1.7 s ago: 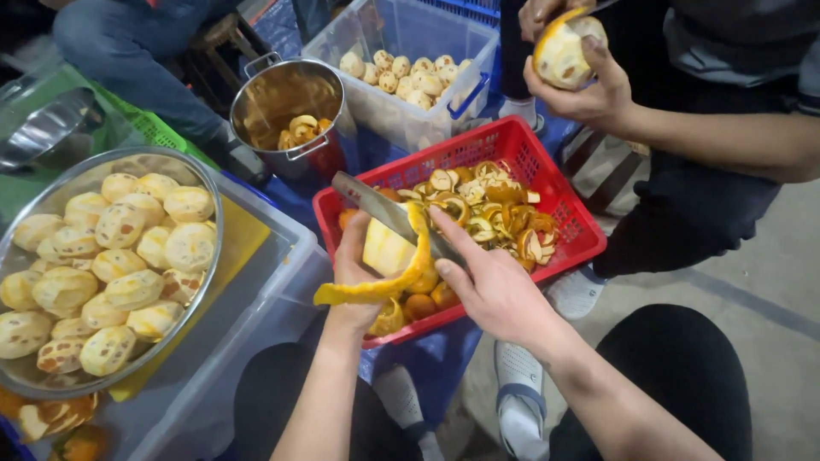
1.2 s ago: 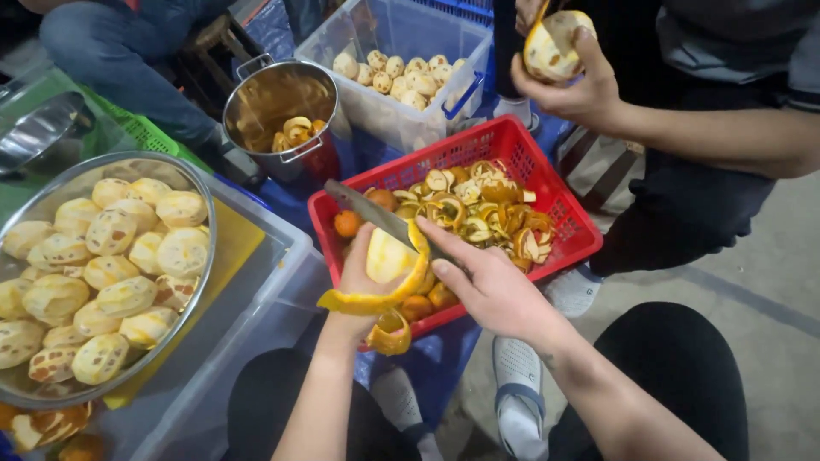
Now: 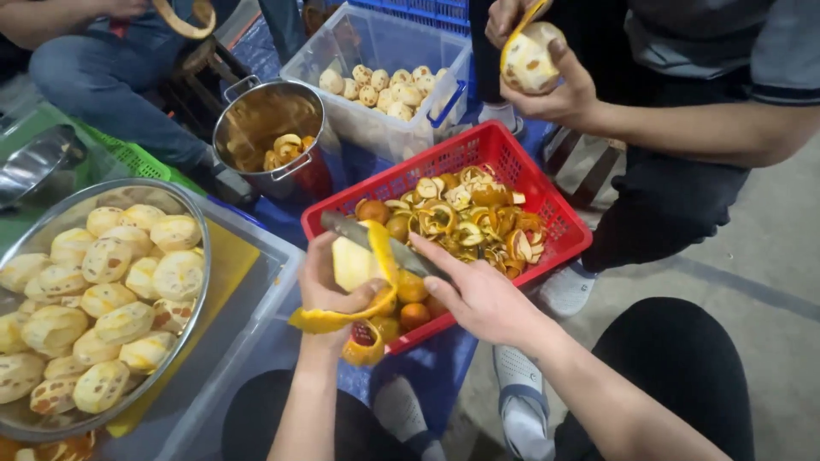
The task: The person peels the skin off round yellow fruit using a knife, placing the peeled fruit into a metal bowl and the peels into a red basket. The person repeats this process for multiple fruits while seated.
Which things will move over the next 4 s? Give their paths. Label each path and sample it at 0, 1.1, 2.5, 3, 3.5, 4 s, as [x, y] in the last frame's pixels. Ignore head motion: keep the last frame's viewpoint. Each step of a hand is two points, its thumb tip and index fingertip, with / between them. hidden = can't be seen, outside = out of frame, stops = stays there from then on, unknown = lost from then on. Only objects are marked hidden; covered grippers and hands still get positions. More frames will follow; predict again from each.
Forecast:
knife with red handle: [405, 256] [400, 240] [412, 255] [390, 248] [404, 268] [387, 258]
round yellow-orange citrus fruit: [361, 262] [381, 253] [379, 259] [389, 261] [370, 250] [382, 256]
long spiral strip of peel: [331, 320] [345, 288] [337, 293] [358, 292] [336, 289] [343, 297]
left hand: [395, 286]/[347, 236] [404, 279]/[363, 222] [402, 295]/[365, 231] [410, 288]/[377, 225] [400, 288]/[355, 211] [414, 306]/[379, 218]
right hand: [432, 282]/[408, 236] [441, 265]/[414, 233] [443, 281]/[420, 227] [436, 276]/[409, 234] [438, 288]/[413, 241] [438, 283]/[414, 230]

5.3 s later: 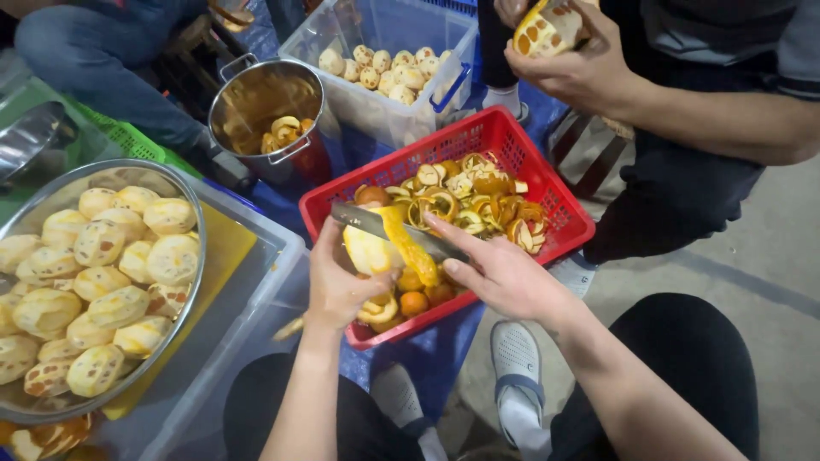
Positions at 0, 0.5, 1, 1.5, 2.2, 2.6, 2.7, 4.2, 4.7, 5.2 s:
knife with red handle: [416, 238] [408, 212] [421, 229] [448, 245] [396, 264] [399, 256] [399, 256] [392, 255] [397, 258] [405, 235]
round yellow-orange citrus fruit: [375, 245] [399, 243] [395, 246] [369, 237] [374, 245] [375, 244] [363, 241] [359, 238] [355, 237] [362, 231]
left hand: [407, 274]/[370, 210] [425, 282]/[384, 210] [413, 260]/[382, 212] [398, 263]/[340, 204] [399, 276]/[350, 209] [403, 269]/[357, 223] [402, 271]/[349, 215] [385, 258]/[335, 217] [393, 267]/[328, 221] [399, 254]/[335, 204]
right hand: [450, 266]/[425, 219] [448, 242]/[417, 207] [440, 248]/[414, 220] [463, 217]/[447, 263] [418, 286]/[401, 234] [416, 279]/[399, 226] [420, 279]/[403, 229] [416, 281]/[405, 221] [417, 281]/[400, 229] [419, 252]/[403, 205]

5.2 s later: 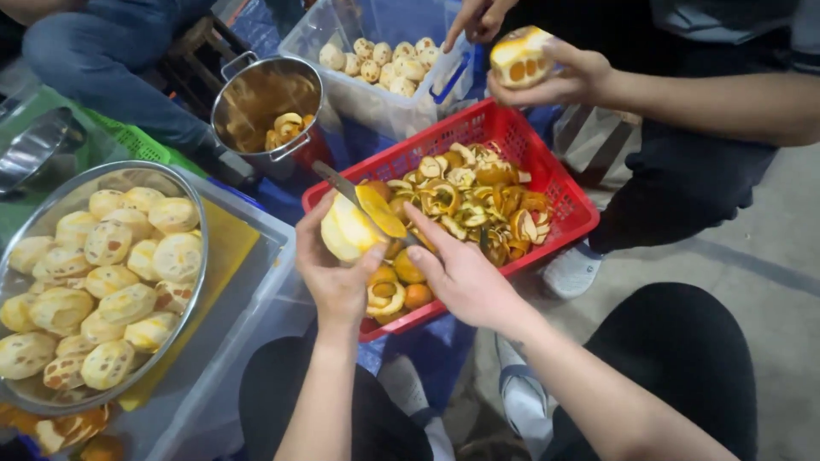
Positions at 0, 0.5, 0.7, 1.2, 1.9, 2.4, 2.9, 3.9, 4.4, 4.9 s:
knife with red handle: [397, 230] [407, 243] [403, 238] [403, 205] [387, 243] [391, 246] [395, 231] [395, 254] [387, 221] [435, 228]
round yellow-orange citrus fruit: [355, 227] [337, 224] [344, 225] [378, 238] [339, 216] [345, 218] [357, 221] [338, 245] [358, 248] [354, 236]
left hand: [392, 249]/[328, 201] [335, 236]/[307, 196] [340, 232]/[318, 195] [368, 244]/[356, 209] [358, 237]/[303, 201] [367, 240]/[310, 203] [361, 234]/[320, 200] [290, 229]/[345, 209] [316, 231]/[368, 220] [342, 226]/[329, 226]
right hand: [411, 247]/[395, 200] [416, 262]/[407, 215] [410, 253]/[401, 208] [419, 223]/[412, 195] [409, 266]/[405, 216] [408, 268]/[402, 219] [406, 251]/[411, 201] [416, 272]/[410, 213] [401, 236]/[392, 191] [435, 231]/[419, 215]

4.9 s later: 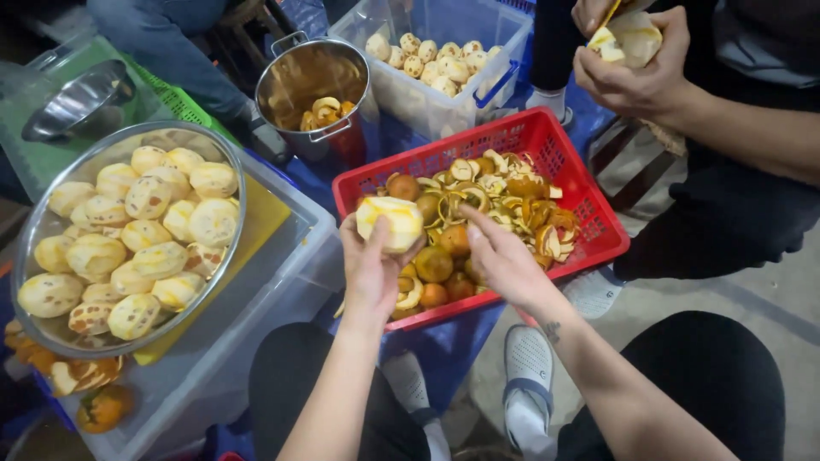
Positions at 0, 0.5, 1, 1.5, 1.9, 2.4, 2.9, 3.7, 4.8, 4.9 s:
knife with red handle: [471, 228] [447, 249] [447, 254] [465, 253] [465, 266] [458, 260] [479, 215] [437, 248] [461, 247] [459, 247]
round yellow-orange citrus fruit: [389, 224] [415, 234] [409, 235] [426, 253] [421, 258] [424, 259] [416, 244] [400, 228] [407, 220] [416, 223]
left hand: [382, 212]/[365, 211] [423, 256]/[415, 230] [405, 236]/[416, 226] [430, 275]/[439, 250] [436, 305]/[427, 212] [448, 311]/[427, 211] [437, 290]/[406, 196] [382, 224]/[378, 212] [419, 248]/[375, 188] [425, 254]/[387, 191]
right hand: [473, 231]/[456, 212] [471, 265]/[451, 213] [468, 276]/[464, 211] [483, 279]/[480, 206] [478, 297]/[472, 213] [478, 288]/[472, 216] [500, 238]/[489, 197] [465, 268]/[444, 224] [473, 274]/[478, 203] [471, 272]/[474, 198]

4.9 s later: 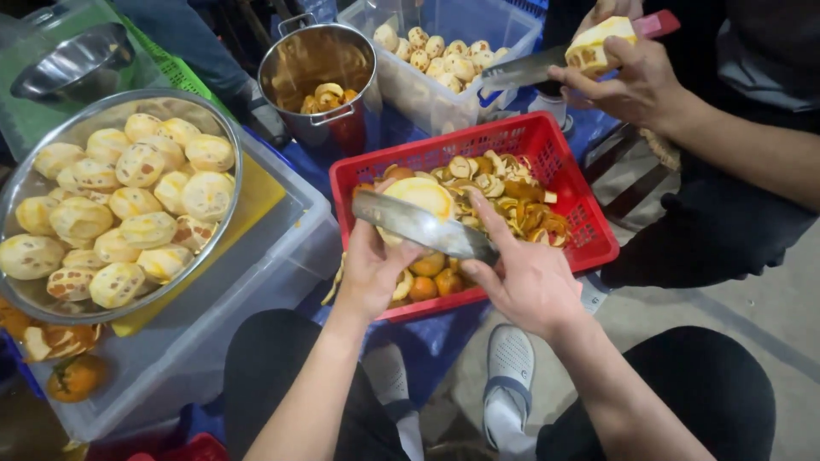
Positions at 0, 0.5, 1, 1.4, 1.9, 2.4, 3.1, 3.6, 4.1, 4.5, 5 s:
knife with red handle: [456, 239] [476, 234] [493, 222] [500, 239] [502, 230] [517, 249] [498, 258] [519, 249] [519, 259] [525, 258] [523, 266]
round yellow-orange citrus fruit: [415, 213] [412, 230] [400, 225] [266, 219] [150, 189] stops
long spiral strip of peel: [400, 286] [400, 286] [400, 286] [400, 286] [400, 286] [400, 286] [400, 286] [400, 286] [400, 286] [400, 286] [383, 290]
left hand: [422, 243]/[389, 178] [415, 256]/[401, 187] [406, 237]/[381, 194] [278, 208]/[258, 198] [104, 184]/[75, 199] [172, 199]/[145, 197] [339, 274]/[352, 246] outside unknown
right hand: [465, 265]/[474, 192] [495, 259]/[496, 183] [493, 227]/[509, 191] [516, 244]/[495, 211] [529, 250]/[506, 209] [540, 276]/[524, 235] [519, 281]/[502, 244] [547, 270]/[534, 227] [548, 279]/[531, 229] [554, 287]/[539, 230] [553, 294]/[544, 240]

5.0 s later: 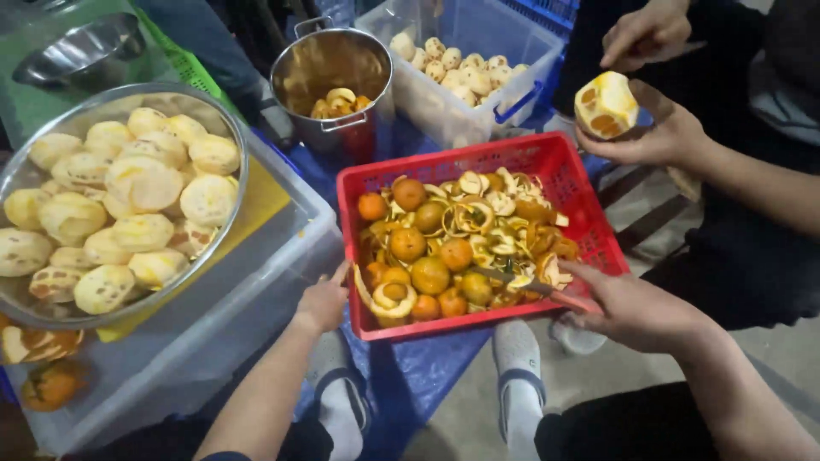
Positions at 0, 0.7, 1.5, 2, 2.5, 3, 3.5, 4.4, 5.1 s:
knife with red handle: [538, 287] [551, 292] [571, 295] [576, 297] [539, 250] [506, 247] [471, 240] [468, 242] [398, 275]
long spiral strip of peel: [387, 301] [388, 295] [398, 305] [515, 226] stops
round yellow-orange citrus fruit: [395, 279] [395, 279] [395, 279] [394, 282] [386, 262] [380, 264] [419, 294] [413, 257] [380, 258]
left hand: [340, 307]/[352, 291] [373, 266]/[372, 265] [393, 295]/[385, 295] [398, 302]/[402, 264] [396, 282]/[392, 246] [403, 287]/[380, 227] [429, 324]/[424, 272] [428, 278]/[402, 226] [358, 252]/[355, 236]
right hand: [571, 320]/[561, 261] [579, 320]/[572, 270] [618, 339]/[590, 280] [622, 342]/[601, 280] [577, 298]/[563, 232] [508, 290]/[511, 217] [486, 297]/[493, 220] [476, 293]/[491, 224] [416, 313]/[418, 252]

